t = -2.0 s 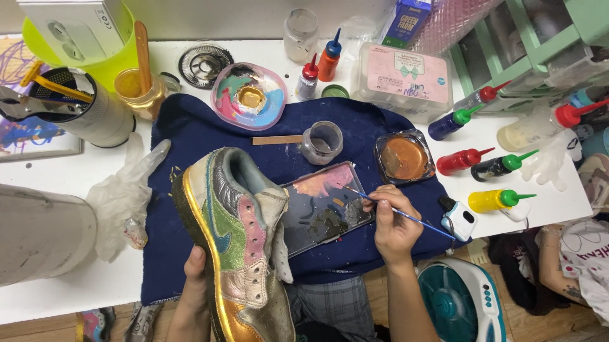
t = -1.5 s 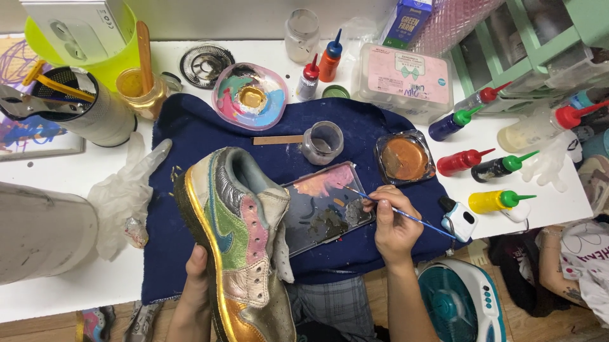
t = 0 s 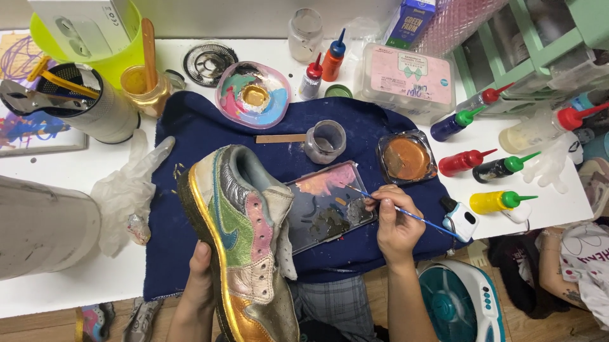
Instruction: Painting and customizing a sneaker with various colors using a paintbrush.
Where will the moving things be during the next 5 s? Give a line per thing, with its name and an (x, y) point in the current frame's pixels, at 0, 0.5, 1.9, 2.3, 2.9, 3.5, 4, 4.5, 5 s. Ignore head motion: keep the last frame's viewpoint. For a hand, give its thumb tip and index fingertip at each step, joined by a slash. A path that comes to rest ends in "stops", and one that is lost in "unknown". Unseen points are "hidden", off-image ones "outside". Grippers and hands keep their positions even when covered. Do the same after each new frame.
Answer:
multicolored painted sneaker: (244, 241) (244, 242) (246, 241) (255, 253) (256, 254) (257, 255) (254, 256) (260, 254) (260, 254)
thin blue paintbrush: (403, 212) (404, 212) (403, 211) (381, 218) (356, 214) (354, 211) (359, 219) (425, 241) (357, 288)
left hand: (205, 244)/(228, 227) (206, 244)/(229, 227) (210, 244)/(231, 220) (219, 245)/(229, 210) (224, 246)/(234, 208) (225, 246)/(237, 209) (227, 246)/(236, 207) (221, 251)/(245, 215) (221, 250)/(244, 211)
right hand: (386, 199)/(376, 199) (385, 199)/(376, 199) (386, 199)/(375, 200) (359, 201)/(353, 202) (334, 199)/(331, 200) (334, 197)/(330, 196) (337, 202)/(333, 203) (409, 236)/(398, 223) (346, 290)/(337, 273)

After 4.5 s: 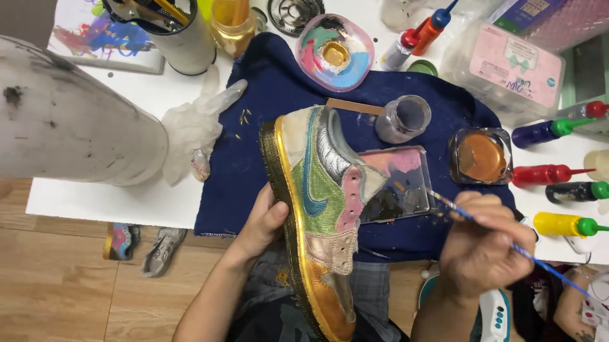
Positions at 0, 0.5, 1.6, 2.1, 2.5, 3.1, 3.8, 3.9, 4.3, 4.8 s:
thin blue paintbrush: (514, 246) (438, 275) (425, 281) (428, 277) (427, 278) (425, 281) (435, 289) stops
right hand: (497, 237)/(480, 221) (427, 275)/(413, 255) (413, 276)/(399, 257) (419, 276)/(405, 258) (413, 274)/(400, 254) (410, 272)/(398, 254) (415, 278)/(399, 256) (420, 281)/(404, 259) (416, 277)/(402, 256) (421, 282)/(405, 260)

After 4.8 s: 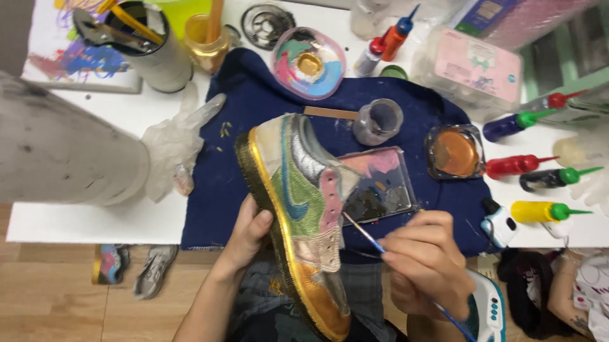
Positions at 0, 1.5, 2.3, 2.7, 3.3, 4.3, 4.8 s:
thin blue paintbrush: (411, 278) (400, 272) (400, 271) (407, 272) (407, 271) (392, 272) (465, 258)
left hand: (271, 212)/(287, 183) (273, 213)/(284, 177) (273, 213)/(285, 178) (272, 213)/(285, 178) (273, 214)/(286, 179) (273, 214)/(284, 177) (280, 224)/(285, 187)
right hand: (397, 275)/(383, 257) (383, 260)/(376, 246) (390, 266)/(379, 251) (399, 269)/(385, 255) (391, 262)/(381, 247) (381, 272)/(376, 250) (450, 248)/(435, 230)

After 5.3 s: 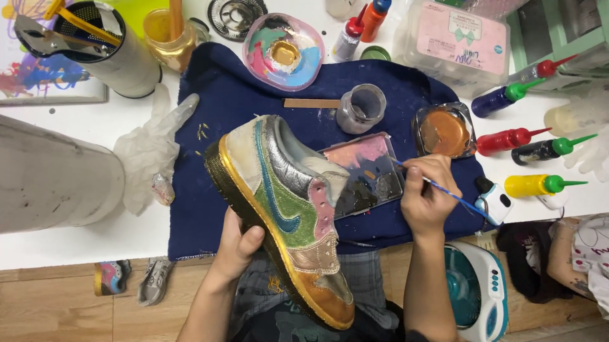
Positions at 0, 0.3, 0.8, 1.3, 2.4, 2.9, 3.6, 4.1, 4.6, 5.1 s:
thin blue paintbrush: (438, 186) (426, 183) (398, 184) (402, 186) (409, 187) (456, 205) (425, 257) (422, 266) (412, 265) (425, 266)
left hand: (268, 219)/(268, 197) (268, 212)/(268, 203) (260, 225)/(273, 192) (261, 225)/(272, 188) (260, 225)/(265, 183) (264, 223)/(267, 180) (260, 222)/(265, 177) (258, 220)/(264, 176) stops
right hand: (415, 160)/(405, 166) (395, 159)/(389, 163) (372, 168)/(369, 171) (375, 171)/(371, 175) (383, 170)/(378, 173) (435, 190)/(421, 184) (405, 255)/(380, 239) (396, 258)/(376, 240) (392, 262)/(373, 240) (400, 264)/(379, 246)

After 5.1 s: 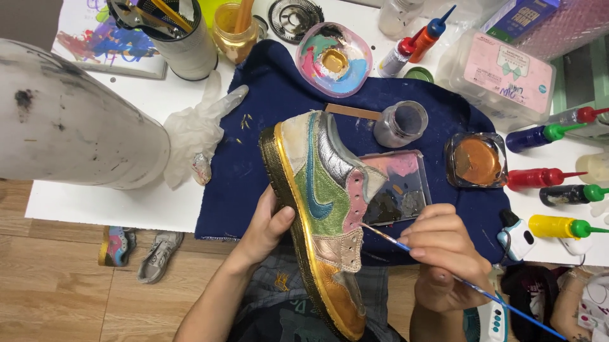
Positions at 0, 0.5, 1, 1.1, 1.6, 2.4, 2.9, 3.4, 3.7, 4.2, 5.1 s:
multicolored painted sneaker: (321, 220) (320, 221) (321, 222) (321, 221) (321, 221) (321, 221) (319, 220) (306, 202) (307, 203) (309, 199) (285, 197)
thin blue paintbrush: (462, 280) (461, 275) (458, 261) (466, 261) (463, 264) (462, 271) (477, 275) (479, 227) (480, 222) (479, 221) (472, 226)
left hand: (293, 209)/(302, 173) (292, 209)/(303, 174) (291, 209)/(305, 176) (290, 209)/(306, 176) (290, 208)/(306, 176) (290, 208)/(306, 175) (288, 205)/(304, 176) (282, 211)/(278, 171) (281, 210)/(279, 171) (281, 205)/(280, 164) (252, 192)/(278, 171)
right hand: (438, 273)/(415, 254) (435, 265)/(409, 250) (439, 258)/(410, 245) (443, 259)/(415, 247) (441, 260)/(414, 245) (442, 265)/(418, 246) (454, 265)/(431, 245) (471, 211)/(460, 205) (471, 206)/(462, 202) (468, 208)/(459, 205) (460, 212)/(442, 209)

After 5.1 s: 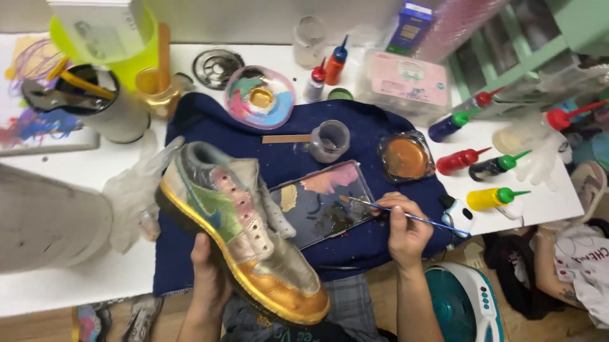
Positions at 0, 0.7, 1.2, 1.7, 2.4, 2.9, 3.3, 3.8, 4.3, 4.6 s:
multicolored painted sneaker: (240, 231) (258, 249) (261, 248) (262, 246) (248, 240) (248, 240) (247, 239) (247, 239) (250, 241) (255, 247)
thin blue paintbrush: (409, 216) (389, 204) (380, 203) (385, 202) (386, 202) (382, 208) (361, 211) (383, 210) (385, 204) (382, 191)
left hand: (203, 234)/(229, 207) (227, 251)/(231, 218) (231, 249)/(241, 219) (230, 247)/(236, 218) (217, 243)/(225, 212) unknown
right hand: (396, 206)/(383, 207) (367, 189)/(361, 190) (360, 189)/(354, 190) (362, 188)/(355, 189) (365, 190)/(358, 191) (358, 191)/(350, 190) (343, 202)/(342, 196) (360, 195)/(355, 189) (363, 192)/(356, 188) (358, 183)/(353, 184)

